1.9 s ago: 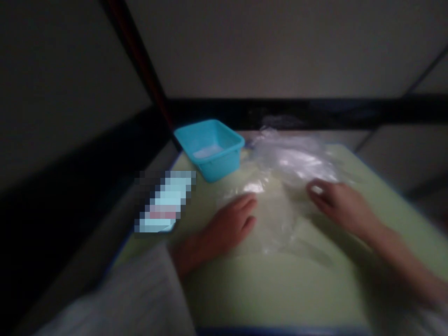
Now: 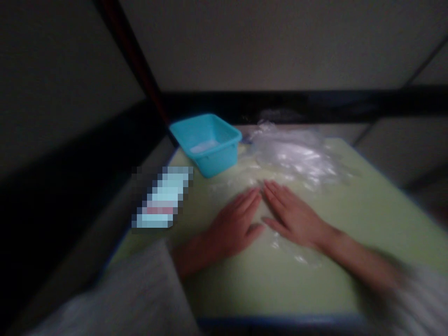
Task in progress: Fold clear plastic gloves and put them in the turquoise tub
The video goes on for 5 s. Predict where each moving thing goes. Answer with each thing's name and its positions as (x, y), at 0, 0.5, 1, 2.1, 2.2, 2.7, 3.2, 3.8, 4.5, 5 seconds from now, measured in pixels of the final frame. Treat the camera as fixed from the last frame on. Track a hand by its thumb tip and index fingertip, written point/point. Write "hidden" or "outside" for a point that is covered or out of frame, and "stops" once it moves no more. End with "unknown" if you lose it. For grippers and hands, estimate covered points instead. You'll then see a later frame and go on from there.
clear plastic glove: (266, 217) (267, 217) (268, 222) (259, 250) (260, 251) (261, 246) (261, 241) (267, 242) (267, 237) (269, 235)
left hand: (263, 227)/(263, 197) (261, 228)/(262, 200) (257, 232)/(264, 202) (252, 205)/(251, 203) (250, 206)/(249, 204) (265, 244)/(280, 227) outside/(324, 311) outside/(317, 299) outside/(324, 306) outside/(316, 286)
right hand: (264, 223)/(260, 189) (268, 222)/(268, 187) (281, 216)/(268, 201) (283, 232)/(269, 224) (283, 220)/(270, 210) (279, 221)/(268, 213) (281, 218)/(271, 213) (274, 271)/(247, 254) (254, 225)/(236, 204) (264, 202)/(247, 195)

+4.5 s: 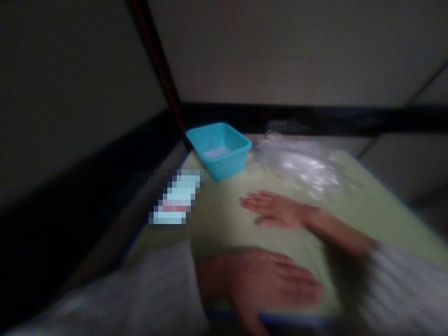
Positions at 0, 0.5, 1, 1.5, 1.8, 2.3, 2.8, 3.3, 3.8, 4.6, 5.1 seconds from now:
left hand: outside/(326, 311) (291, 335)/(319, 289) (248, 205)/(255, 196) (253, 210)/(257, 192) (310, 327)/(313, 260) outside/(321, 283) unknown
right hand: (260, 229)/(243, 208) (271, 206)/(254, 199) (286, 268)/(267, 255) (296, 211)/(281, 214) (300, 191)/(288, 200) (275, 240)/(258, 219) (271, 226)/(267, 194) (286, 210)/(275, 189) (303, 193)/(290, 189) (302, 217)/(285, 208) (306, 245)/(286, 246)

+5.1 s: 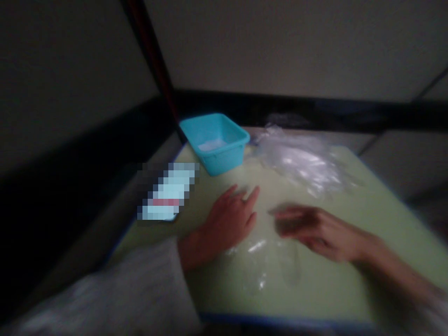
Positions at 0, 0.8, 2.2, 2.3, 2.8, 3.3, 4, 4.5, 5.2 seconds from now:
clear plastic glove: (266, 235) (273, 235) (267, 236) (266, 235) (268, 237) (268, 236) (265, 239) (266, 237) (269, 227)
left hand: (255, 213)/(260, 190) (269, 257)/(278, 222) (232, 181)/(233, 187) (233, 180)/(234, 184) (241, 194)/(241, 187) (252, 221)/(260, 198) (250, 215)/(260, 204) (262, 229)/(265, 230) (269, 240)/(269, 249)
right hand: (302, 244)/(282, 245) (302, 213)/(282, 203) (296, 192)/(295, 195) (297, 192)/(296, 196) (300, 195)/(295, 195) (288, 207)/(276, 191) (289, 252)/(285, 249) (293, 280)/(299, 290) (293, 260)/(289, 247)

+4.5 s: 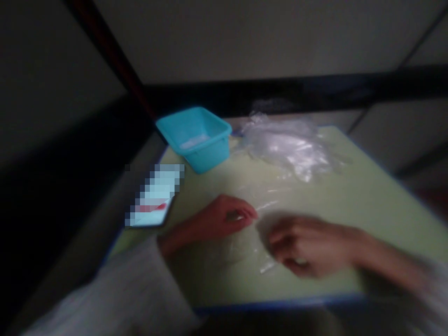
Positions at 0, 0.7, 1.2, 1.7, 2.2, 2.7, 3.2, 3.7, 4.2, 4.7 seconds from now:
clear plastic glove: (258, 228) (259, 217) (262, 215) (258, 213) (259, 212) (261, 212) (260, 217) (259, 218) (260, 218) (261, 215)
left hand: (252, 221)/(256, 221) (260, 230)/(260, 239) (245, 218)/(249, 214) (272, 271)/(280, 236) (267, 285)/(285, 239) (267, 282)/(285, 239) (254, 221)/(252, 190) (255, 225)/(255, 194) (254, 227)/(255, 197) unknown
right hand: (287, 265)/(293, 272) (284, 246)/(279, 234) (304, 217)/(293, 213) (286, 233)/(282, 238) (303, 232)/(301, 234) (317, 217)/(320, 220) (275, 209)/(261, 190) (260, 217)/(252, 193) (268, 206)/(260, 186) (283, 202)/(272, 194)

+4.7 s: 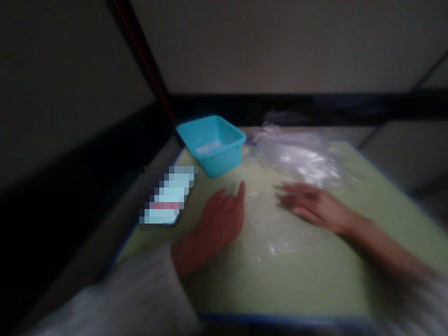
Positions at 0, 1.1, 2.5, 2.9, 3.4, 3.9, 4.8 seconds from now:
clear plastic glove: (270, 224) (256, 238) (266, 239) stops
right hand: (293, 213)/(282, 204) (291, 285)/(263, 265) (291, 203)/(280, 193) (298, 194)/(285, 198) (290, 197)/(281, 209) (284, 221)/(285, 229) (290, 318)/(292, 312)

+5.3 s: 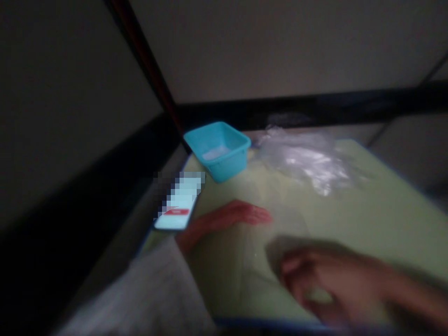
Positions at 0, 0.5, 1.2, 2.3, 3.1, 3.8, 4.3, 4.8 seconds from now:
clear plastic glove: (274, 241) (275, 219) (278, 205) stops
right hand: (312, 308)/(311, 319) (309, 226)/(308, 226) (317, 209)/(311, 211) (300, 206)/(307, 213) (305, 214)/(310, 196) (308, 224)/(305, 204) (302, 215)/(309, 204) (303, 212)/(308, 205)

